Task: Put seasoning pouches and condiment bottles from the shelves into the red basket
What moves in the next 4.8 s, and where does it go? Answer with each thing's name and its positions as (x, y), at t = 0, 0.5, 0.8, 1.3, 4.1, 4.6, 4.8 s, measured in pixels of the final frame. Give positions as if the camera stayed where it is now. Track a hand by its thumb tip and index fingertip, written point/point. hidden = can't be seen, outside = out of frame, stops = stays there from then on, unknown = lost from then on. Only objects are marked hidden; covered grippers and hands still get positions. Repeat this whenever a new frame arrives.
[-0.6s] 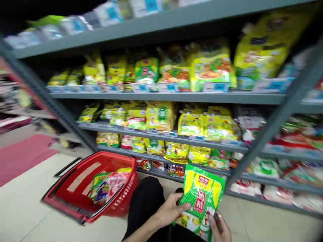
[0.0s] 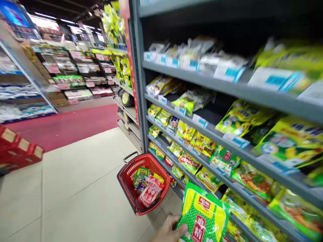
green and yellow chicken seasoning pouch: (202, 220) outside hidden hidden hidden hidden hidden

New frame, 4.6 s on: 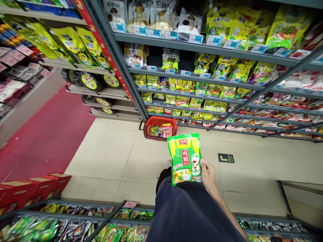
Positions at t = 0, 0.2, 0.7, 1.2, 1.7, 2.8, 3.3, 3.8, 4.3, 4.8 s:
green and yellow chicken seasoning pouch: (185, 159) (183, 159) (179, 160) (188, 153) (217, 151) (253, 127) (260, 119) (242, 122) (216, 129) (219, 120)
right hand: (201, 160)/(199, 166) (199, 161)/(197, 167) (196, 161)/(194, 168) (202, 165)/(199, 159) (231, 161)/(225, 155) (264, 134)/(257, 132) (262, 149)/(264, 150) (244, 140)/(241, 140) (216, 133)/(216, 131) (218, 125)/(223, 121)

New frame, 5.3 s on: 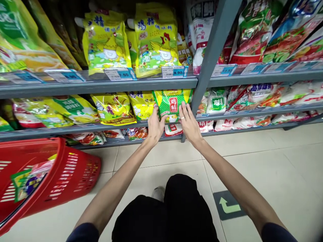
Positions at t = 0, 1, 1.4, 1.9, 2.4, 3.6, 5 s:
green and yellow chicken seasoning pouch: (173, 106) (175, 100) (175, 101) (175, 102) (177, 102) (178, 99) (175, 102)
right hand: (184, 120)/(180, 106) (183, 113)/(179, 97) (184, 111)/(178, 97) (183, 114)/(180, 99) (183, 117)/(181, 101) (180, 113)/(178, 97) (186, 120)/(183, 111)

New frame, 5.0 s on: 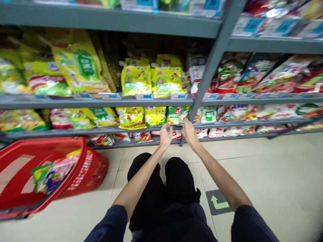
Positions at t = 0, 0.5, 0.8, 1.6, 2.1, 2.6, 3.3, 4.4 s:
left hand: (173, 128)/(172, 124) (176, 125)/(171, 116) (164, 124)/(163, 117) (177, 130)/(176, 127) unknown

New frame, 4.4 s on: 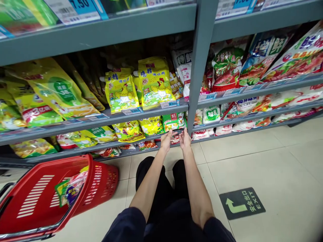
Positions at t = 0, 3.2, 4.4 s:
green and yellow chicken seasoning pouch: (174, 121) (176, 172) (175, 122)
left hand: (172, 129)/(175, 133) (171, 185)/(173, 172) (169, 129)/(165, 119)
right hand: (186, 126)/(184, 131) (179, 183)/(178, 174) unknown

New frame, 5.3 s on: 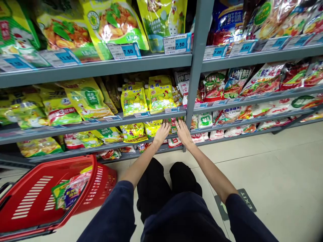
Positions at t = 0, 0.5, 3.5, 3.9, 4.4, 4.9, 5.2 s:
red and white 99 MSG pouch: (79, 182) (79, 182) hidden (45, 216) hidden (145, 202) (171, 172)
left hand: (168, 131)/(173, 123) (170, 137)/(169, 136) unknown
right hand: (180, 132)/(175, 122) (178, 136)/(177, 133) unknown

